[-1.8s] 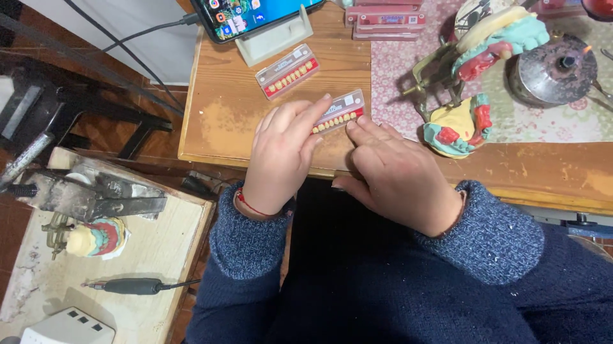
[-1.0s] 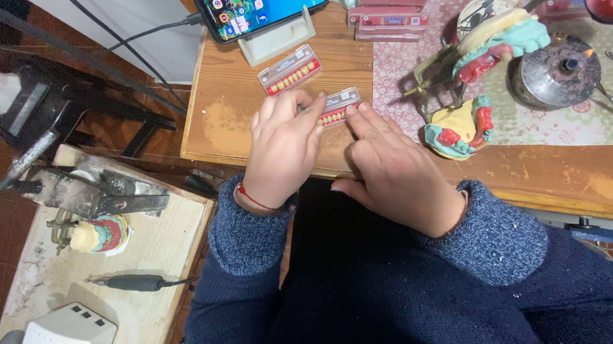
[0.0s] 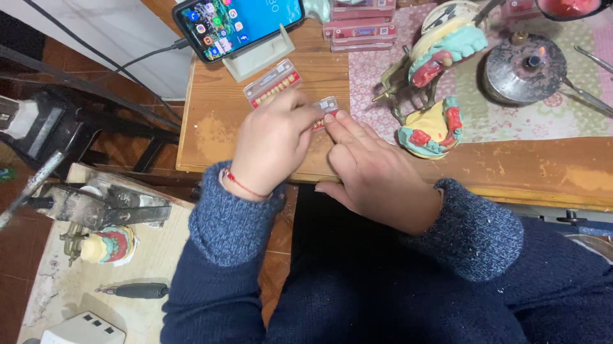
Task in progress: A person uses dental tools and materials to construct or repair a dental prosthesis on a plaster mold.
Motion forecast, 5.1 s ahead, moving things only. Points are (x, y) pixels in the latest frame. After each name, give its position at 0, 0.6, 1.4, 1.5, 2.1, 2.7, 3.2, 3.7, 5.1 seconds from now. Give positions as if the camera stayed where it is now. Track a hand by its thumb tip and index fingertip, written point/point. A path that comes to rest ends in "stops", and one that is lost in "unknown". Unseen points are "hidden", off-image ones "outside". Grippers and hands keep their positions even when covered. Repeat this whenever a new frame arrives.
clear case of denture teeth with red strip: (325, 110) (321, 111) (298, 92) stops
small artificial tooth: hidden (321, 129) (305, 214) (304, 227) hidden hidden hidden hidden (156, 323)
black rotary dental handpiece: (137, 290) (137, 290) (137, 290) (137, 290) (137, 290) (117, 306) (161, 288) (196, 258) (173, 288)
left hand: (308, 124)/(317, 116) (321, 133)/(310, 126) (306, 219)/(294, 210) (301, 239)/(291, 230) (209, 278)/(207, 271) (145, 306)/(149, 303) (170, 330)/(169, 321) (140, 298)/(139, 294) (163, 325)/(147, 325)
right hand: (324, 191)/(336, 151) (324, 191)/(338, 156) (317, 213)/(309, 205) (312, 226)/(307, 225) (252, 247)/(254, 249) (327, 188)/(325, 177) (150, 292)/(156, 295) (178, 252)/(176, 244) (172, 294)/(173, 293)

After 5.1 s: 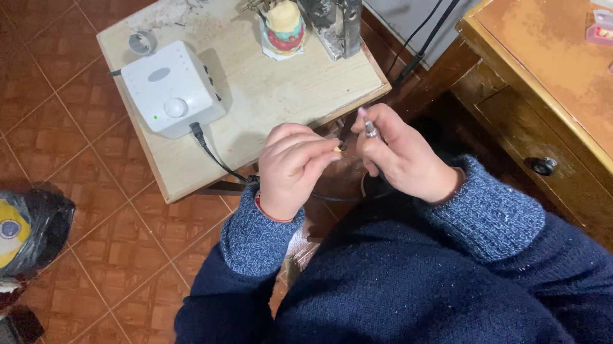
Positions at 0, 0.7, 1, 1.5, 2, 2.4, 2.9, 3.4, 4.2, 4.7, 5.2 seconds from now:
small artificial tooth: (337, 149) (345, 166) (345, 166) (345, 168) (343, 167) (344, 164) (346, 167) stops
black rotary dental handpiece: (372, 136) (363, 165) stops
left hand: (336, 155)/(333, 143) (347, 166)/(341, 157) (345, 169)/(341, 162) (347, 170)/(341, 163) (342, 169)/(338, 166) (344, 168)/(339, 162) (345, 168)/(343, 163) (344, 171)/(343, 164) stops
right hand: (363, 139)/(356, 139) (342, 180)/(355, 170) (343, 180)/(356, 172) (343, 180)/(361, 171) (343, 177)/(360, 170) (344, 175)/(361, 167) (344, 178)/(358, 174) (345, 181)/(357, 171) (346, 181)/(359, 172) stops

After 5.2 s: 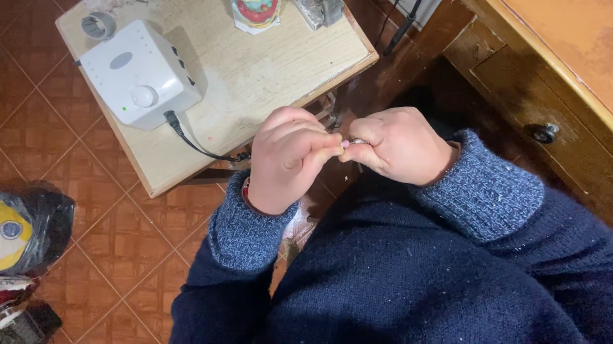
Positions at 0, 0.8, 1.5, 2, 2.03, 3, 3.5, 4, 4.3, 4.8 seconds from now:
small artificial tooth: (341, 145) (343, 145) (345, 146) (345, 144) (345, 143) (348, 130) stops
black rotary dental handpiece: (358, 141) (360, 142) (361, 141) (364, 142) (364, 141) (384, 124) (381, 125) (371, 135) (370, 134) (366, 132)
left hand: (336, 146)/(333, 141) (344, 146)/(339, 140) (342, 145)/(337, 140) (342, 146)/(337, 141) (343, 146)/(337, 141) (349, 132)/(347, 120) (348, 131)/(345, 120) (347, 136)/(344, 126) stops
right hand: (343, 152)/(357, 145) (344, 154)/(353, 151) (346, 150)/(358, 150) (345, 154)/(361, 145) (345, 154)/(361, 144) (353, 128)/(357, 130) (353, 127)/(359, 128) (346, 147)/(367, 136) stops

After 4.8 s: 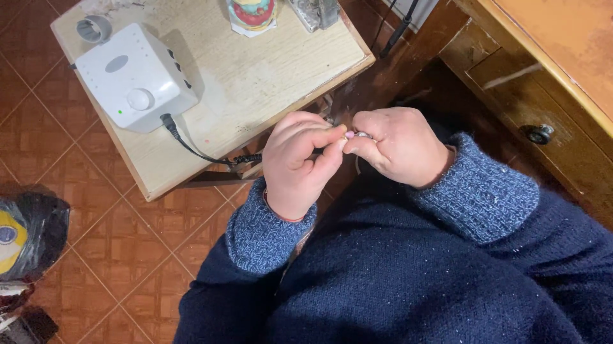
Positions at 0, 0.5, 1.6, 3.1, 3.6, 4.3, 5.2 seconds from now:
black rotary dental handpiece: (363, 135) (364, 134) (364, 131) (382, 120) (385, 119) (380, 110) (254, 89)
left hand: (344, 138)/(339, 130) (344, 138)/(342, 130) (345, 136)/(340, 131) (346, 131)/(343, 123) (351, 139)/(351, 118) (307, 124)/(303, 119) (217, 126)/(206, 126)
right hand: (342, 147)/(365, 140) (342, 144)/(351, 139) (342, 145)/(361, 135) (355, 132)/(360, 132) (362, 133)/(361, 134) (371, 126)/(381, 116) (262, 95)/(239, 71)

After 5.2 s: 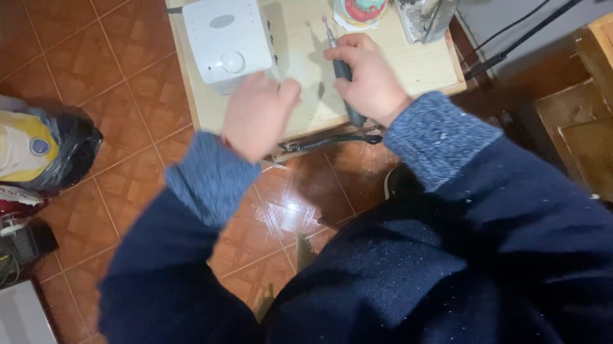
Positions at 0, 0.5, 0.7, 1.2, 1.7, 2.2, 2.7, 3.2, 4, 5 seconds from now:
black rotary dental handpiece: (343, 75) (364, 69) (364, 69) (364, 69) (364, 69) (364, 69) (364, 69) hidden hidden hidden
left hand: (296, 100)/(287, 97) (256, 122)/(259, 124) (257, 124)/(262, 123) (346, 138)/(344, 145) outside outside outside outside outside outside
right hand: (344, 82)/(330, 53) (302, 141)/(281, 125) (326, 144)/(312, 129) (531, 269)/(530, 259) outside outside outside outside outside outside

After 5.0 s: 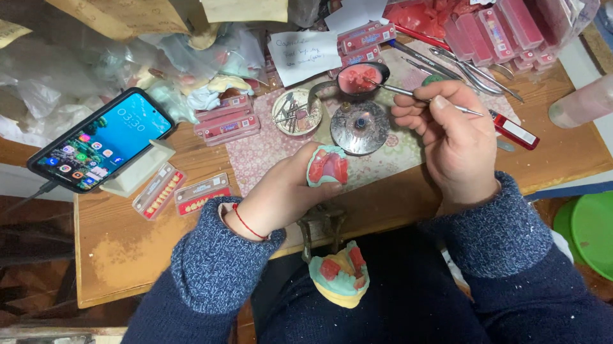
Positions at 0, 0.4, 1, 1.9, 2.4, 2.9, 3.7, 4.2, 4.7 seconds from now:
metal articulator with plaster dental molds: (329, 222) (327, 224) (326, 225) (320, 226) (318, 228) (318, 230) (318, 229) (323, 227) (321, 225)
metal wax spatula: (424, 97) (427, 102) (422, 99) (413, 133) (375, 185) (376, 188) (408, 158) (417, 115) (464, 120)
left hand: (337, 190)/(329, 162) (337, 190)/(328, 164) (337, 190)/(328, 163) (334, 195)/(333, 162) (332, 199)/(334, 167) (331, 201)/(332, 167) (333, 200)/(333, 164) stops
right hand: (439, 97)/(423, 91) (445, 97)/(426, 93) (449, 87)/(420, 91) (436, 123)/(410, 129) (388, 195)/(370, 184) (386, 199)/(369, 189) (425, 161)/(391, 155) (430, 124)/(411, 114) (463, 137)/(444, 125)

